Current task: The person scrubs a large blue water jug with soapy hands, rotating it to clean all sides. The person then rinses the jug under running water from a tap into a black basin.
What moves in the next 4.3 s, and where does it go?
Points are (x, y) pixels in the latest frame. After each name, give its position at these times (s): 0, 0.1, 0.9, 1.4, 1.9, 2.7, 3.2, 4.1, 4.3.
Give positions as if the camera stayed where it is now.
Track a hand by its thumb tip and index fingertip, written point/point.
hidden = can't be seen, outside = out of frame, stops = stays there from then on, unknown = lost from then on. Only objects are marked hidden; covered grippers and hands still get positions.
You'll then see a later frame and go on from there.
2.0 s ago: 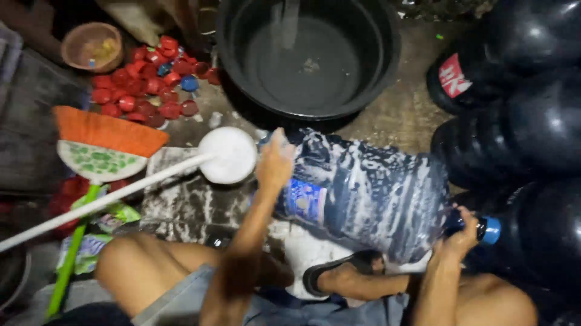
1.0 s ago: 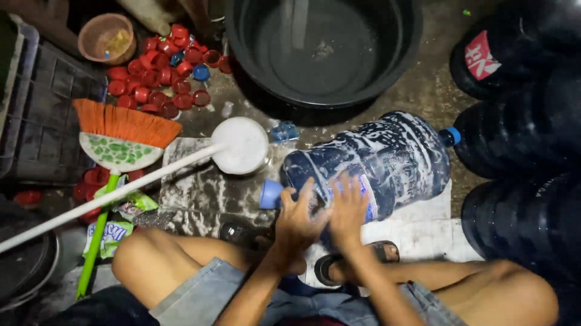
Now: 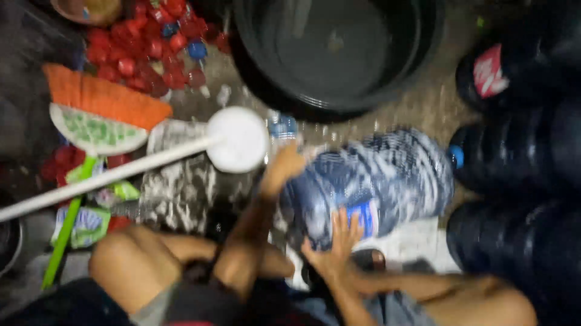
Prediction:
large blue water jug: (370, 188) (371, 183) (369, 194) (370, 178) (364, 172) (384, 186) (386, 191) (379, 175) (384, 186)
left hand: (314, 156)/(298, 141) (335, 197)/(318, 168) (312, 165)/(283, 149) (332, 193)/(323, 161) (314, 169)/(298, 145) (315, 197)/(314, 185) (322, 205)/(315, 188) (337, 187)/(322, 156) (350, 201)/(340, 168)
right hand: (308, 237)/(336, 213) (305, 241)/(338, 216) (304, 230)/(331, 203) (299, 227)/(330, 209) (325, 238)/(335, 217) (324, 245)/(347, 204) (328, 247)/(340, 207) (405, 221)/(385, 226) (389, 222)/(392, 235)

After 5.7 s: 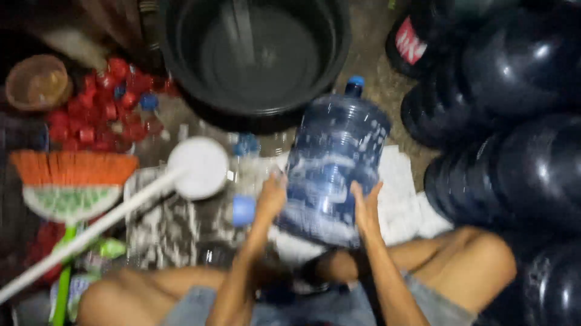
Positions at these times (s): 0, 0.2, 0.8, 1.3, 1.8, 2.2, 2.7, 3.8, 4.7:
large blue water jug: (334, 168) (335, 168) (336, 167) (352, 167) (352, 165) (351, 166) (356, 168) (336, 172) (335, 172)
small dark scrubbing pad: hidden (288, 143) (324, 150) (356, 152) (340, 127) (341, 124) (394, 134) (372, 139) (370, 148)
left hand: (287, 172)/(281, 167) (299, 147)/(289, 136) (330, 161)/(328, 138) (345, 175)/(339, 151) (357, 192)/(337, 167) (352, 194)/(333, 164) (361, 195)/(338, 164) (359, 206)/(306, 176) (351, 205)/(298, 178)
right hand: (355, 180)/(383, 179) (353, 181)/(379, 177) (359, 182)/(383, 169) (346, 159)/(365, 136) (336, 139)/(346, 115) (340, 136)/(347, 115) (384, 140)/(400, 129) (363, 149)/(374, 137) (363, 150)/(388, 148)

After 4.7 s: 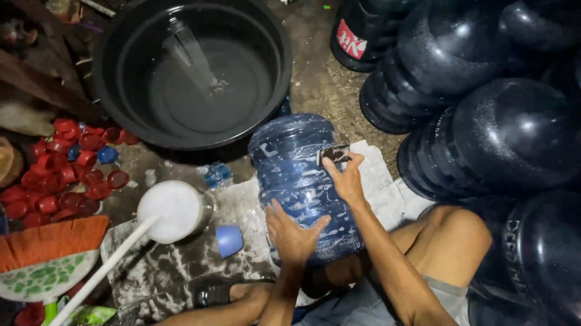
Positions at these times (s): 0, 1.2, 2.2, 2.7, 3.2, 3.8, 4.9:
small dark scrubbing pad: (334, 156) (340, 157) (320, 117) (299, 110) (286, 107) (319, 112) (310, 126)
right hand: (327, 161)/(352, 151) (327, 161)/(347, 157) (300, 130)/(324, 110) (288, 137)/(298, 107) (276, 129)/(287, 103) (300, 113)/(309, 100) (308, 117)/(319, 116)

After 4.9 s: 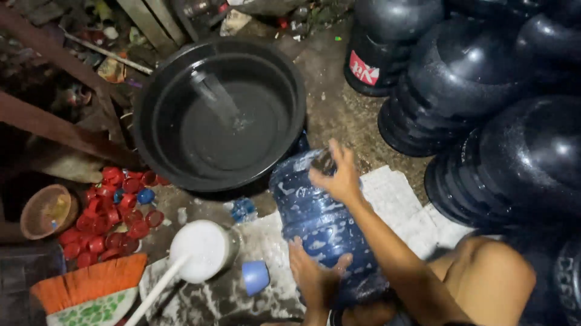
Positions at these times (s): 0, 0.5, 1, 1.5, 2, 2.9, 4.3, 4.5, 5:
small dark scrubbing pad: (324, 162) (329, 154) (301, 152) (331, 149) (344, 151) (339, 152) (334, 141) (338, 151) (320, 146)
right hand: (322, 154)/(332, 152) (325, 147)/(336, 141) (296, 153)/(316, 130) (313, 162)/(328, 145) (325, 152)/(335, 149) (332, 159)/(345, 144) (327, 144)/(343, 139) (328, 144)/(343, 137) (312, 151)/(333, 138)

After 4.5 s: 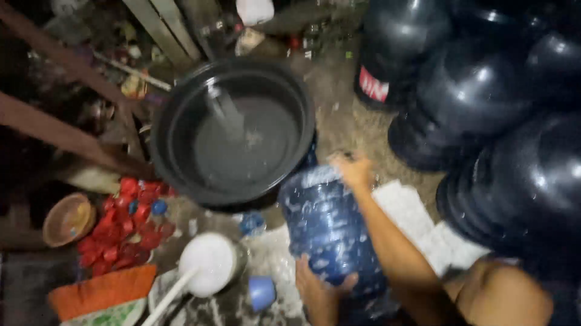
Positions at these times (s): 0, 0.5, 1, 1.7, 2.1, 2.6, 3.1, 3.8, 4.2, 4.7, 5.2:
small dark scrubbing pad: (342, 158) (324, 154) (320, 176) (333, 197) (356, 181) (344, 182) (327, 192) (339, 192) (330, 225) (340, 224) (352, 207)
left hand: (355, 269)/(301, 246) (352, 265)/(301, 245) (350, 264)/(299, 246) (351, 264)/(299, 246) (352, 264)/(301, 245) (350, 263)/(299, 246) (350, 263)/(299, 245) (350, 264)/(300, 246) (348, 262)/(298, 245) (345, 264)/(298, 244) (339, 268)/(293, 247)
right hand: (332, 152)/(348, 145) (315, 159)/(336, 145) (317, 174)/(332, 152) (327, 204)/(343, 174) (336, 186)/(359, 170) (323, 196)/(335, 171) (314, 210)/(315, 187) (328, 220)/(336, 180) (328, 229)/(327, 194) (340, 228)/(343, 190) (345, 218)/(359, 188)

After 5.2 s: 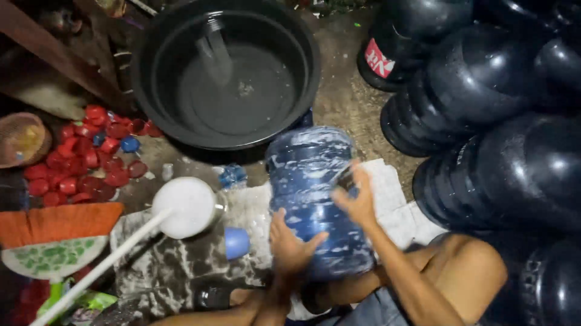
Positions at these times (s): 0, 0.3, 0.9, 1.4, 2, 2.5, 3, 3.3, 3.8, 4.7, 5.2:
small dark scrubbing pad: (345, 179) (305, 208) (337, 174) (338, 186) (362, 199) (361, 200) (328, 224) (339, 211) (336, 201) (305, 212) (307, 206)
left hand: (324, 234)/(279, 210) (312, 244)/(286, 213) (315, 247)/(292, 214) (313, 247)/(291, 218) (311, 248)/(291, 218) (311, 247)/(291, 218) (300, 248)/(289, 220) (290, 251)/(284, 221) (285, 253)/(277, 225) (284, 254)/(262, 229) (282, 259)/(259, 231)
right hand: (336, 189)/(355, 163) (301, 221)/(311, 176) (327, 195)/(344, 165) (329, 209)/(349, 179) (349, 201)/(368, 189) (359, 200)/(368, 192) (322, 239)/(337, 201) (324, 228)/(341, 197) (313, 222)/(327, 193) (301, 232)/(305, 189) (295, 232)/(303, 188)

